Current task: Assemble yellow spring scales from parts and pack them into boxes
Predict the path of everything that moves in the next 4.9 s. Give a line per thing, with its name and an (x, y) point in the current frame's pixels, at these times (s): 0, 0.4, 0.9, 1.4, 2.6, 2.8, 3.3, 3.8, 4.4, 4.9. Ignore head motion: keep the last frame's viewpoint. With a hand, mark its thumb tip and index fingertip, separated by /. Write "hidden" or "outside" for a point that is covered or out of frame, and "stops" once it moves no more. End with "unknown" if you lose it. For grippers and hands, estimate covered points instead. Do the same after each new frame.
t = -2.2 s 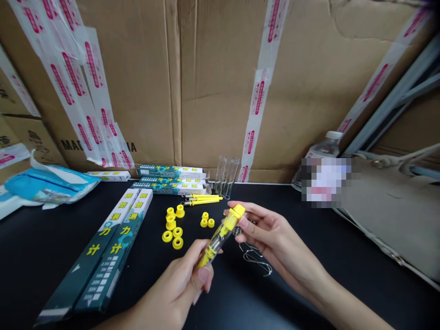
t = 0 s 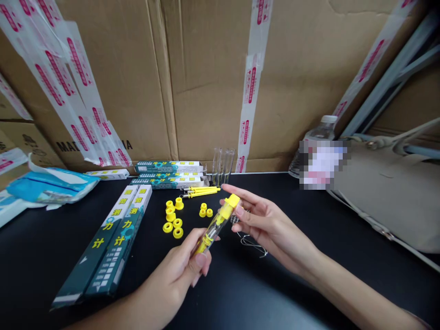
yellow spring scale with clear tube: (208, 237) (208, 235) (209, 236) (210, 236) (209, 236) (208, 236) (208, 235) (209, 236) (204, 237) (204, 247)
left hand: (209, 249)/(215, 253) (208, 248)/(213, 257) (209, 248)/(214, 257) (210, 248)/(212, 265) (209, 242)/(212, 255) (208, 240)/(216, 249) (213, 240)/(216, 251) (210, 240)/(218, 251) (205, 241)/(214, 248) (210, 248)/(216, 257)
right hand: (232, 209)/(224, 188) (230, 208)/(226, 197) (231, 208)/(225, 193) (234, 209)/(235, 205) (231, 213)/(223, 197) (231, 212)/(223, 197) (231, 213)/(234, 209) (230, 214)/(239, 216) (231, 208)/(218, 195) (226, 214)/(222, 196)

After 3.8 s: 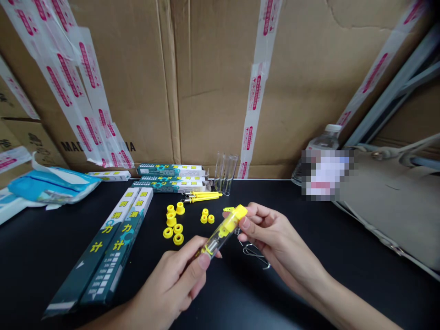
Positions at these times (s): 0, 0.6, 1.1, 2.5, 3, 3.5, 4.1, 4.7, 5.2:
yellow spring scale with clear tube: (212, 245) (207, 246) (207, 256) (209, 255) (201, 256) (192, 254) (192, 260) (191, 263) (189, 266)
left hand: (213, 249)/(220, 260) (207, 249)/(216, 257) (212, 258)/(218, 266) (221, 259)/(213, 272) (217, 253)/(205, 266) (200, 237)/(205, 256) (203, 246)/(207, 266) (207, 237)/(217, 254) (209, 240)/(218, 257)
right hand: (234, 222)/(243, 225) (235, 216)/(222, 201) (230, 222)/(226, 202) (234, 214)/(228, 208) (245, 198)/(235, 187) (249, 208)/(245, 206) (257, 208)/(256, 212) (258, 209)/(261, 214) (251, 202)/(252, 204)

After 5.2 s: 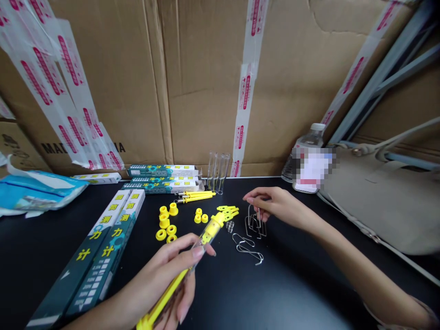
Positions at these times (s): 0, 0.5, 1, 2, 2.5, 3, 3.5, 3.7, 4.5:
yellow spring scale with clear tube: (183, 269) (182, 272) (179, 273) (177, 253) (176, 252) (172, 254) (173, 252) stops
bent metal wire handle: (254, 218) (248, 217) (241, 226) (227, 242) (230, 239) (228, 241) stops
left hand: (202, 241)/(212, 257) (205, 246)/(211, 261) (202, 235)/(204, 261) (207, 240)/(204, 248) (205, 248)/(210, 238) (205, 249)/(207, 242) (204, 244)/(207, 233) stops
right hand: (244, 200)/(244, 202) (244, 209)/(242, 207) (236, 213)/(237, 215) (229, 228)/(223, 226) (213, 242)/(207, 227) stops

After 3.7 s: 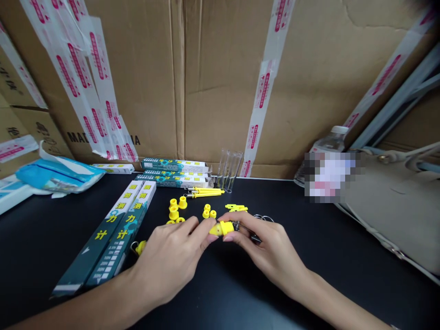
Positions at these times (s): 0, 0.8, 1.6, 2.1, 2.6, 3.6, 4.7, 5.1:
yellow spring scale with clear tube: (184, 238) (185, 241) (181, 244) (181, 245) (181, 244) (193, 236) (178, 244) (176, 251)
bent metal wire handle: (241, 233) (237, 233) (233, 247) (233, 247) (234, 248) (252, 247) (242, 254) (240, 254)
left hand: (211, 235)/(214, 227) (214, 237)/(213, 227) (211, 239)/(211, 231) (212, 240)/(211, 231) (212, 241)/(211, 232) (225, 238)/(229, 226) (202, 242)/(210, 229) (214, 246)/(211, 236)
right hand: (224, 233)/(220, 224) (222, 233)/(218, 224) (220, 243)/(214, 228) (222, 240)/(214, 228) (223, 242)/(215, 229) (230, 223)/(244, 248) (219, 232)/(220, 251) (217, 237)/(214, 247)

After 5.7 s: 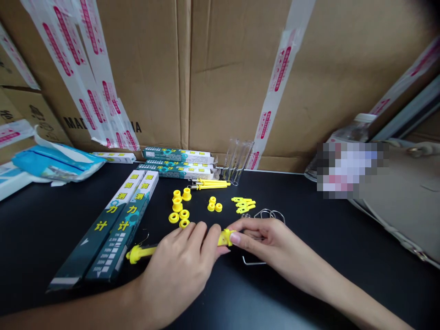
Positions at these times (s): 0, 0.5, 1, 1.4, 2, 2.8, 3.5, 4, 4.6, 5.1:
yellow spring scale with clear tube: (181, 246) (182, 246) (183, 247) (182, 246) (183, 243) (182, 244) (181, 244) (181, 246) (179, 250) (179, 255)
bent metal wire handle: (252, 253) (251, 252) (250, 251) (250, 251) (239, 245) (236, 242) (234, 242) (235, 246) stops
left hand: (225, 244)/(218, 232) (225, 243)/(217, 234) (226, 243)/(217, 234) (223, 242)/(216, 237) (216, 244)/(218, 233) (228, 248)/(219, 228) (225, 245)/(220, 224) (224, 246)/(219, 235) (211, 240)/(220, 240) (215, 250)/(222, 245)
right hand: (224, 234)/(219, 242) (225, 235)/(221, 242) (225, 238)/(222, 244) (225, 236)/(222, 241) (232, 227)/(225, 226) (230, 232)/(225, 236) (234, 232)/(222, 231) (243, 239)/(226, 246) (242, 237)/(231, 249) (243, 238)/(232, 248)

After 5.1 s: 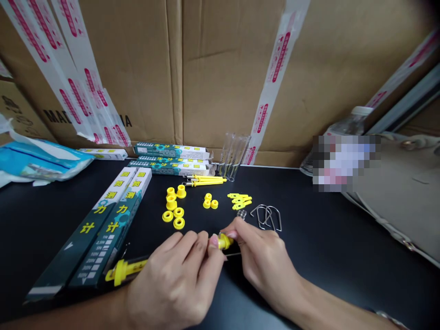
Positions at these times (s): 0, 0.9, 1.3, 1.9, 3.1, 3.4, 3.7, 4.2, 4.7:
yellow spring scale with clear tube: (172, 257) (175, 261) (176, 259) (174, 257) (171, 257) (171, 257) (171, 258) (172, 254) (174, 241)
bent metal wire handle: (233, 246) (237, 219) (232, 239) (229, 240) (230, 262) (231, 264) (231, 263) (231, 262) (237, 242)
left hand: (210, 250)/(217, 245) (227, 254)/(214, 255) (227, 254)/(210, 257) (231, 256)/(209, 250) (219, 246)/(204, 253) (216, 244)/(208, 254) (217, 243)/(207, 255) (201, 245)/(206, 249) (205, 239)/(207, 230)
right hand: (239, 235)/(228, 247) (241, 210)/(233, 225) (235, 227)/(219, 233) (229, 227)/(214, 234) (221, 243)/(211, 242) (219, 241)/(217, 246) (218, 238)/(216, 247) (218, 241)/(214, 246) (227, 225)/(219, 226)

